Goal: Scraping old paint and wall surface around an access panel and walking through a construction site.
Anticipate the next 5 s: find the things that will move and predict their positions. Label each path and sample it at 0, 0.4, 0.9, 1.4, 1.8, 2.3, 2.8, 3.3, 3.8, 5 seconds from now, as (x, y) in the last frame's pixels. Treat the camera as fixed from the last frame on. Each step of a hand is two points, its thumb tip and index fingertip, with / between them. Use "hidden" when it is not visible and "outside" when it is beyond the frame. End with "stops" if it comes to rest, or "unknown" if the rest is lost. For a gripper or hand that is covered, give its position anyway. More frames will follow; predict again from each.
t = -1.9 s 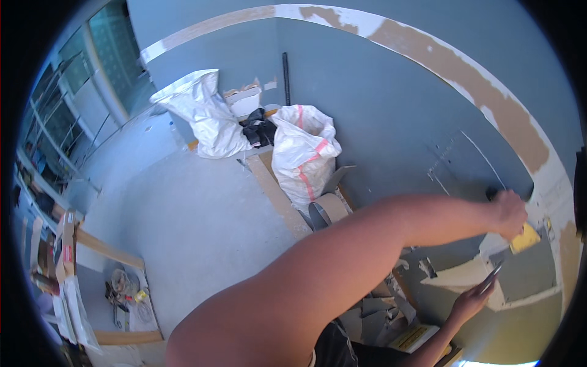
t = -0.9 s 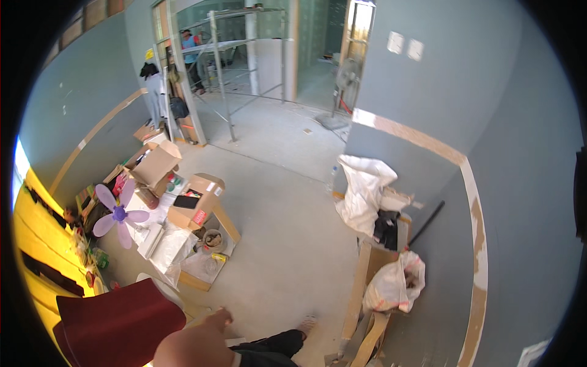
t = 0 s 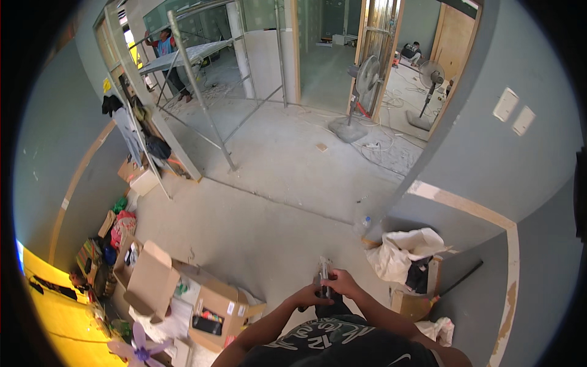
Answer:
putty knife with black and yellow handle: (320, 283) (287, 196) (262, 176) (278, 93) (279, 114) (279, 104) (276, 109) (285, 120) (320, 119) (330, 113)
silver utility knife: (325, 277) (284, 195) (257, 172) (274, 89) (271, 112) (274, 103) (271, 108) (276, 122) (314, 122) (324, 115)
gray pedestal fan: (361, 94) (361, 94) (361, 94) (365, 90) (370, 102) (363, 90) (337, 80) (314, 79) (303, 80) (299, 78)
left hand: (330, 302)/(326, 292) (291, 208)/(287, 207) (266, 176)/(264, 179) (278, 96)/(277, 98) (281, 113)/(282, 116) (282, 104)/(282, 107) (278, 108)/(278, 110) (285, 119)/(288, 121) (320, 118)/(323, 119) (330, 111)/(332, 113)
right hand: (322, 281)/(328, 279) (300, 185)/(303, 189) (359, 140)/(362, 144) (353, 65)/(355, 66) (367, 79)/(368, 79) (354, 68)/(358, 68) (328, 58)/(333, 58) (308, 59)/(312, 61) (295, 59)/(296, 63) (293, 63)/(294, 65)

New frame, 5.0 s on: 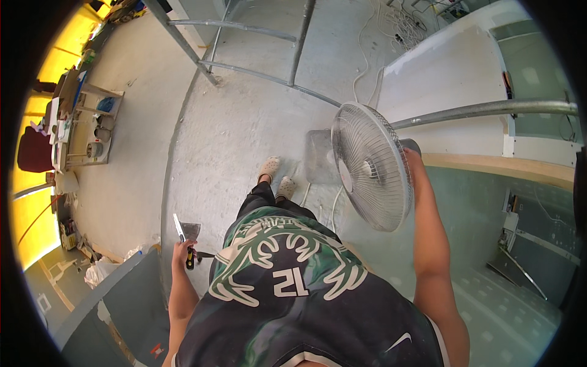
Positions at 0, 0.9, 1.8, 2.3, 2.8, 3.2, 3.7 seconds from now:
putty knife with black and yellow handle: (191, 239) (185, 239) (133, 218) (183, 277) (149, 243) (160, 254) (134, 232)
silver utility knife: (179, 230) (176, 229) (123, 210) (174, 273) (139, 239) (151, 247) (125, 227)
gray pedestal fan: (364, 165) (341, 160) (353, 178) (352, 158) (359, 157) stops
left hand: (193, 241)/(193, 244) (188, 239)/(189, 243) (133, 225)/(135, 228) (182, 278)/(186, 279) (151, 246)/(152, 250) (159, 254)/(164, 257) (133, 235)/(137, 239)
right hand: (399, 151)/(394, 152) (284, 173)/(281, 168) (391, 152)/(415, 129) (375, 130)/(416, 121) (383, 126)/(424, 119) (376, 138)/(415, 126) (439, 137)/(447, 142)

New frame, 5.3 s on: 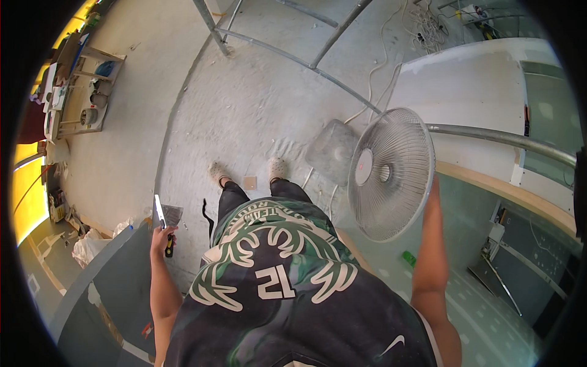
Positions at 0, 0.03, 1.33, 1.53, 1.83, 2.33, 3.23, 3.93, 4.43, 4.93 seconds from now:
putty knife with black and yellow handle: (172, 223) (172, 222) (151, 234) (154, 229) (148, 229) (149, 224) (165, 216) (167, 219) (163, 221) (139, 214)
silver utility knife: (160, 213) (161, 211) (140, 222) (145, 221) (138, 220) (139, 214) (154, 206) (156, 210) (154, 212) (136, 207)
gray pedestal fan: (382, 171) (381, 170) (375, 175) (378, 178) (374, 175) (384, 173) hidden hidden (353, 164) hidden
left hand: (173, 227)/(173, 231) (174, 227)/(173, 230) (152, 232)/(152, 236) (157, 230)/(158, 234) (150, 230)/(151, 233) (148, 224)/(152, 226) (167, 220)/(166, 224) (168, 222)/(168, 226) (165, 222)/(166, 225) (144, 212)/(147, 217)
right hand: (427, 167)/(417, 165) (427, 167)/(416, 165) (412, 152)/(443, 140) (418, 163)/(442, 147) (406, 161)/(434, 146) (448, 153)/(462, 158) unknown

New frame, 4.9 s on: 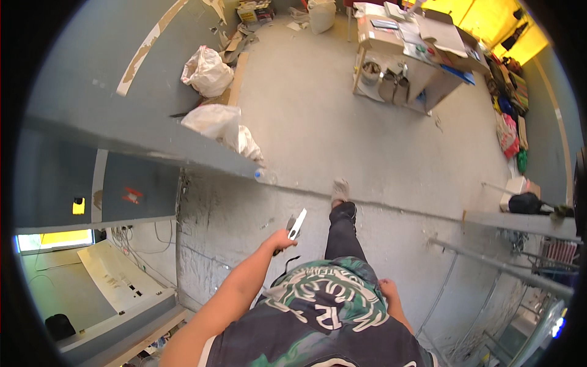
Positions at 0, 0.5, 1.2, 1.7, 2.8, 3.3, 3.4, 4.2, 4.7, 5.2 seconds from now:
putty knife with black and yellow handle: (290, 229) (249, 142) (225, 74) (240, 28) (222, 8) (198, 6) stops
silver utility knife: (297, 225) (253, 135) (222, 70) (235, 28) (231, 5) (242, 22) (237, 24) (234, 25) stops
left hand: (297, 244)/(289, 243) (260, 150)/(255, 155) (230, 71)/(231, 77) (241, 26)/(243, 30) (227, 8)/(223, 9) (199, 9)/(198, 5) stops
right hand: (377, 279)/(378, 281) (354, 73)/(356, 77) (292, 38)/(290, 42) (270, 6)/(271, 11) (229, 7)/(231, 9) (243, 22)/(245, 23) (240, 23)/(241, 24) (237, 25)/(238, 25) stops

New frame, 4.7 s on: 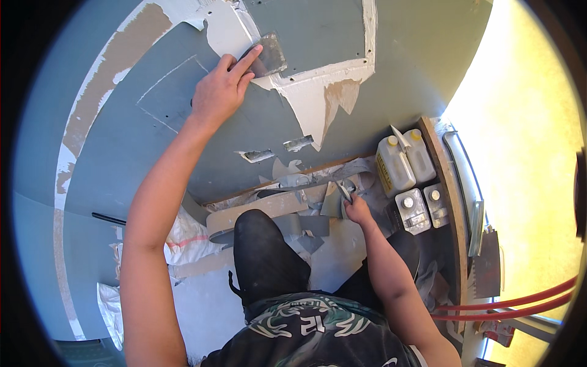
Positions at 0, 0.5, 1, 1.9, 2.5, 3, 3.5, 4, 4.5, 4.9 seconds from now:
silver utility knife: (345, 193) (343, 195) (346, 193) (310, 82) (297, 64) (295, 67) (295, 74) (306, 87) (295, 58) (301, 80)
right hand: (345, 202)/(348, 198) (345, 204)/(349, 202) (345, 201)/(349, 201) (317, 102)/(322, 77) (304, 89)/(303, 62) (300, 101)/(301, 71) (306, 107)/(304, 81) (314, 116)/(313, 91) (303, 84)/(302, 56) (308, 106)/(305, 80)

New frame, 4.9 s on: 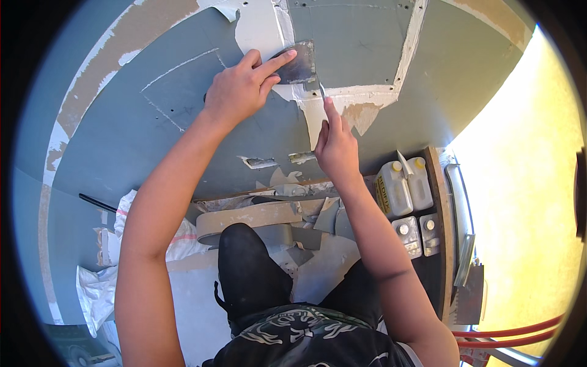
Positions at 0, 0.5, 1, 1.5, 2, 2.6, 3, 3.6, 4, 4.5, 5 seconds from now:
putty knife with black and yellow handle: (292, 64) (292, 64) (290, 64) (358, 30) (365, 31) stops
silver utility knife: (324, 95) (331, 107) (315, 228) (327, 210) (324, 208) (322, 209) (327, 206) (350, 185) (405, 43) (402, 36) (398, 36)
left hand: (275, 79)/(294, 54) (276, 79)/(294, 54) (277, 80)/(292, 53) (340, 43)/(360, 17) (347, 40)/(367, 15) (346, 39)/(365, 14) (345, 38)/(366, 13) (342, 38)/(361, 14) (346, 39)/(363, 15) stops
right hand: (326, 124)/(328, 97) (338, 137)/(340, 108) (317, 235)/(320, 229) (329, 219)/(332, 216) (326, 218)/(328, 213) (324, 218)/(326, 213) (328, 214)/(331, 210) (346, 193)/(351, 186) (402, 68)/(413, 44) (400, 63)/(411, 40) (398, 64)/(408, 40)

